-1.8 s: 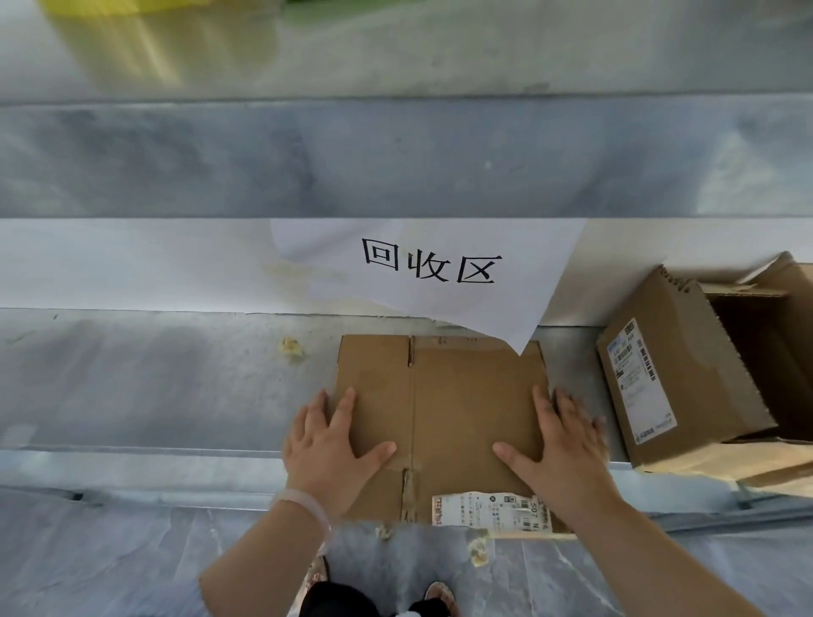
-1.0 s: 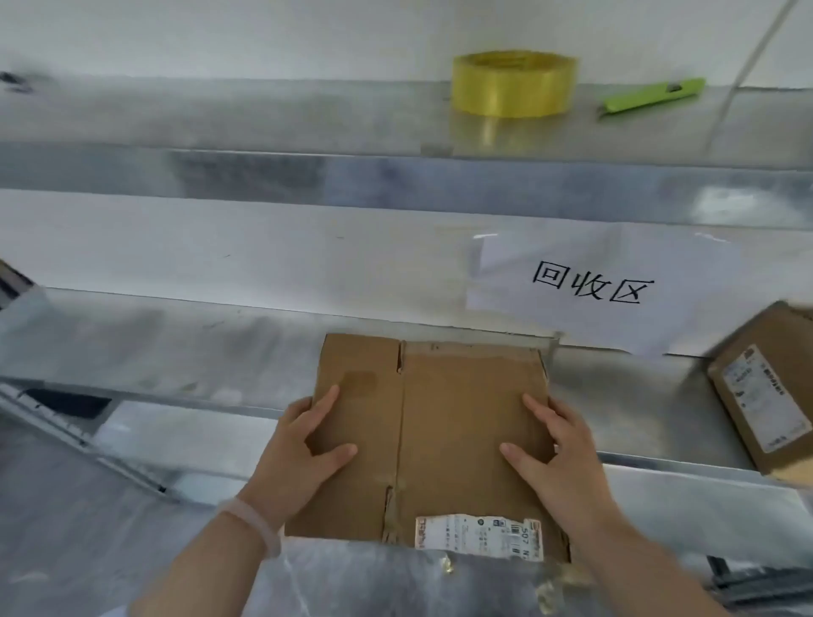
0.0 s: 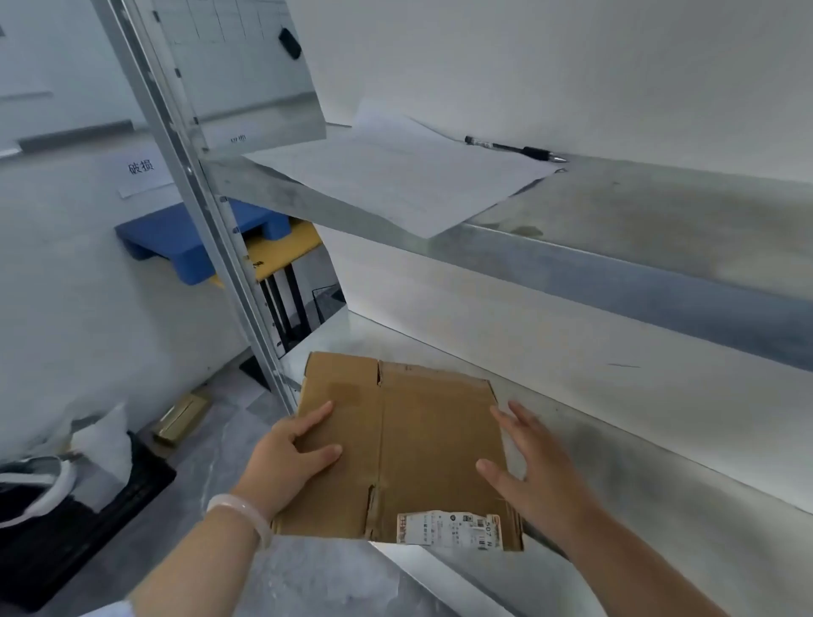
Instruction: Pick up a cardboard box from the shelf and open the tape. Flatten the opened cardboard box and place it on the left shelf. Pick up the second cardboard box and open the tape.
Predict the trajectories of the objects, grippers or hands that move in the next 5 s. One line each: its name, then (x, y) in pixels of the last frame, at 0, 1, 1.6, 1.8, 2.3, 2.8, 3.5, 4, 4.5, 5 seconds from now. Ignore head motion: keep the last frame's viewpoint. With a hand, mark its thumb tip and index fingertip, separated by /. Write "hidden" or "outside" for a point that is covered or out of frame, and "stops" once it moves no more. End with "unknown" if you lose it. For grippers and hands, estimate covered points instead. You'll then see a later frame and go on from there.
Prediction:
flattened cardboard box with white label: (401, 452) (351, 364) (354, 361) (354, 361) hidden hidden hidden hidden hidden hidden
left hand: (343, 442)/(333, 398) (355, 396)/(372, 361) (393, 393)/(416, 360) (457, 411)/(486, 381) outside unknown
right hand: (479, 461)/(493, 402) (383, 402)/(421, 374) (408, 415)/(462, 388) (457, 449)/(530, 425) outside unknown

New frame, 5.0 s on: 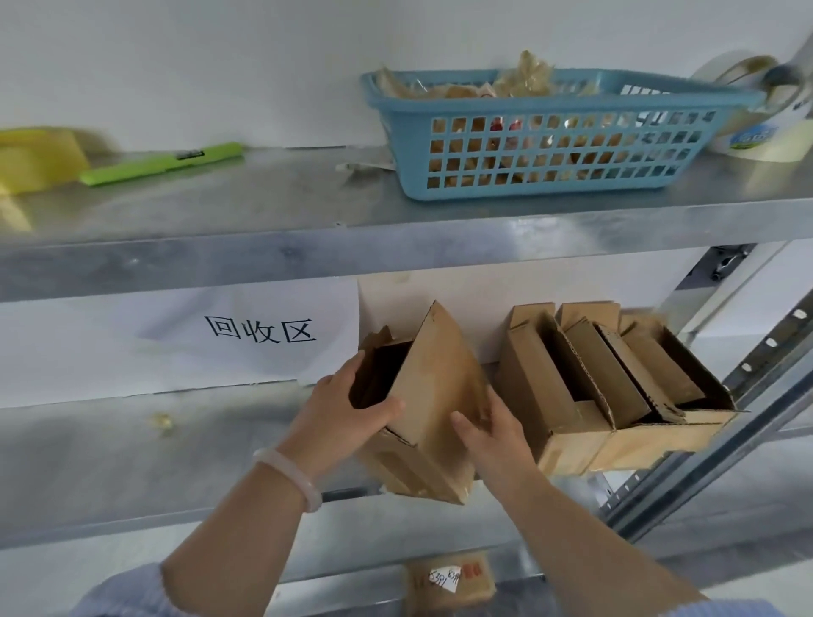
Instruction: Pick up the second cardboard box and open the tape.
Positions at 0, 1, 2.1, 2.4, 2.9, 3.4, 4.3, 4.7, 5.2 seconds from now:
small taped brown cardboard box: (423, 407) (375, 431) (374, 401) stops
left hand: (404, 399)/(377, 347) (352, 412)/(313, 355) (303, 414)/(289, 411) (291, 413)/(288, 418) (293, 408)/(286, 405) (281, 398)/(289, 400) (289, 407)/(289, 408) (287, 409)/(289, 424) (283, 401)/(288, 417)
right hand: (450, 408)/(482, 381) (396, 411)/(379, 380) (371, 409)/(362, 373) (366, 415)/(348, 373) stops

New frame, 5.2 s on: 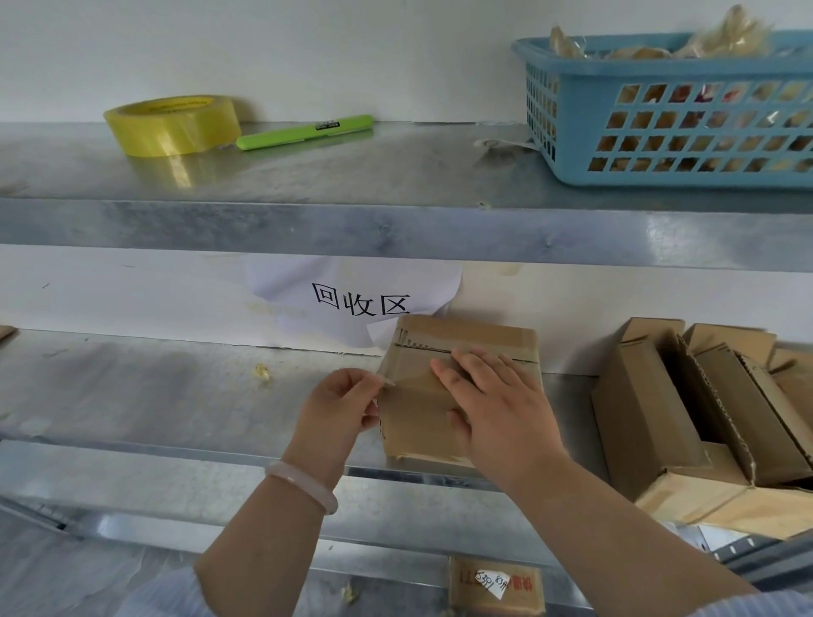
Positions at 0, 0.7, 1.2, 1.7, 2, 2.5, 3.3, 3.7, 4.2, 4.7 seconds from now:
small taped brown cardboard box: (459, 392) (458, 394) (458, 392) (459, 396) (455, 387) (448, 385) (441, 377) (443, 378) (445, 377) (440, 388)
left hand: (377, 377)/(381, 394) (370, 354)/(372, 363) (380, 372)/(392, 370) (382, 380)/(389, 382) (371, 344)/(372, 347) (388, 370)/(400, 367) (379, 337)/(377, 343) (391, 363)/(402, 347) (384, 354)/(387, 355) (392, 334)/(401, 346)
right hand: (454, 413)/(444, 362) (452, 418)/(443, 369) (448, 420)/(441, 372) (448, 384)/(441, 377) (442, 380)/(432, 347) (442, 378)/(431, 346) (439, 368)/(429, 342) (439, 369)/(429, 343) (438, 370)/(428, 342) (432, 375)/(427, 349)

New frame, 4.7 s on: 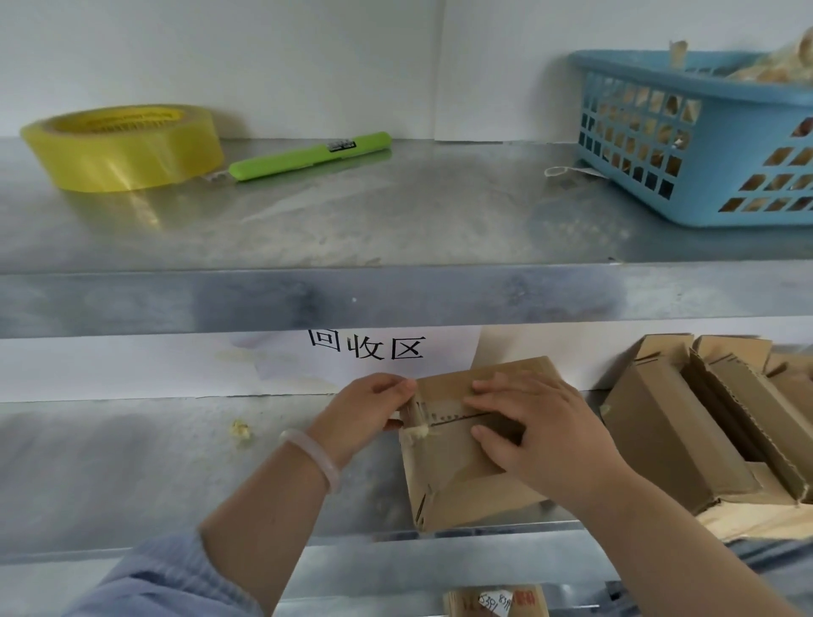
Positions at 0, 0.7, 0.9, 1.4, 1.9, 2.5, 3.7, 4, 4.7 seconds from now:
small taped brown cardboard box: (481, 440) (482, 439) (482, 439) (482, 440) (481, 439) (477, 460) stops
left hand: (412, 379)/(422, 391) (391, 366)/(394, 384) (402, 369)/(402, 372) (411, 398)/(415, 388) (402, 393)/(398, 387) (404, 435)/(406, 431) (513, 460)/(489, 413) (511, 461)/(496, 405) (505, 459)/(494, 406)
right hand: (476, 429)/(462, 397) (464, 412)/(454, 388) (464, 413)/(452, 386) (462, 417)/(454, 388) (461, 416)/(453, 390) (452, 436)/(445, 411) (552, 457)/(541, 465) (552, 472)/(552, 472) (558, 469)/(553, 477)

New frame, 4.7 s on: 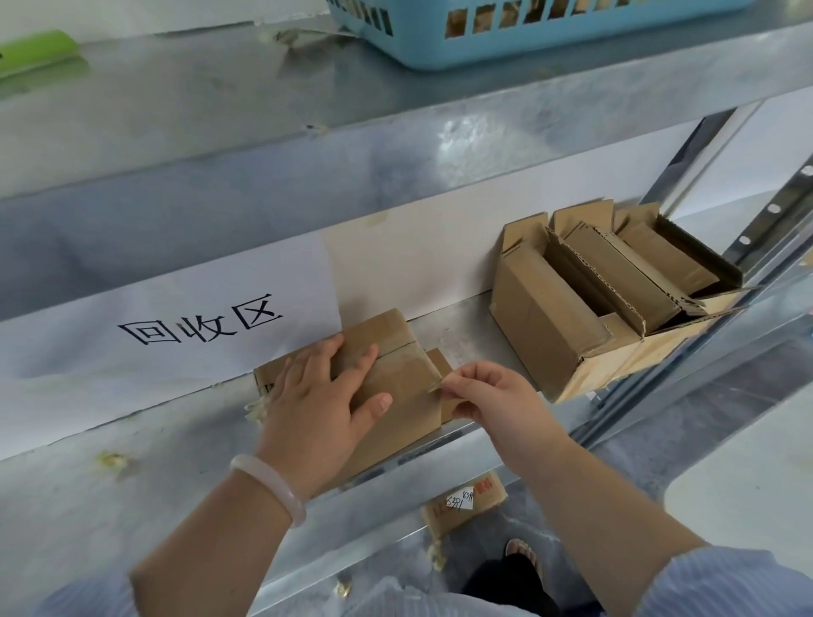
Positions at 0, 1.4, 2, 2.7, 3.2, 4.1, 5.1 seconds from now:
right hand: (444, 382)/(440, 391) (416, 317)/(412, 325) (425, 323)/(432, 311) (416, 341)/(420, 347) (411, 336)/(415, 347) (422, 340)/(427, 337) (420, 346)/(417, 360)

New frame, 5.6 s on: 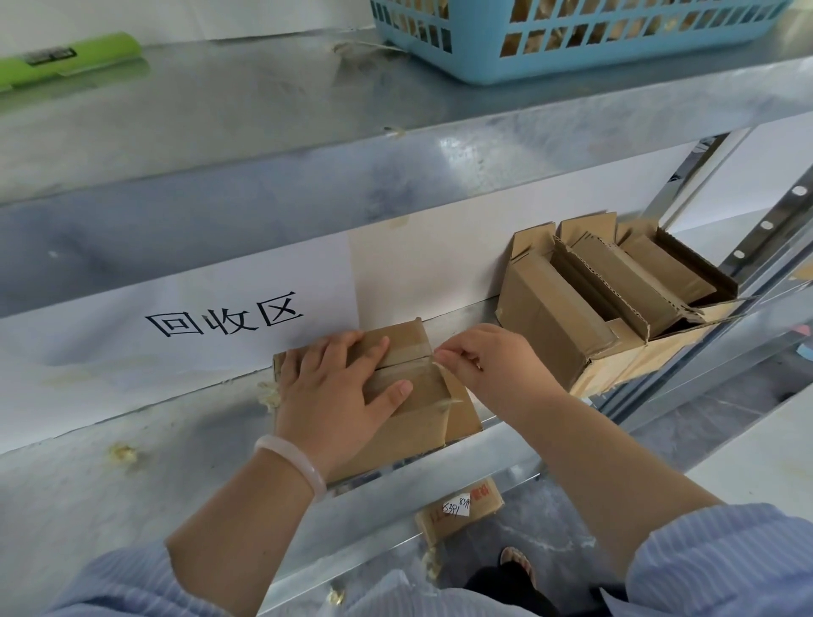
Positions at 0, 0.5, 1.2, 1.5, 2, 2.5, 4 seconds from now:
left hand: (404, 382)/(382, 338) (411, 395)/(383, 335) (411, 393)/(381, 334) (412, 392)/(382, 333) (411, 392)/(382, 332) (411, 392)/(381, 332) (386, 376)/(375, 373)
right hand: (433, 353)/(432, 353) (441, 363)/(439, 370) (436, 368)/(431, 368) (443, 371)/(442, 371) (438, 391)/(435, 379) (449, 389)/(445, 401) (439, 359)/(423, 356)

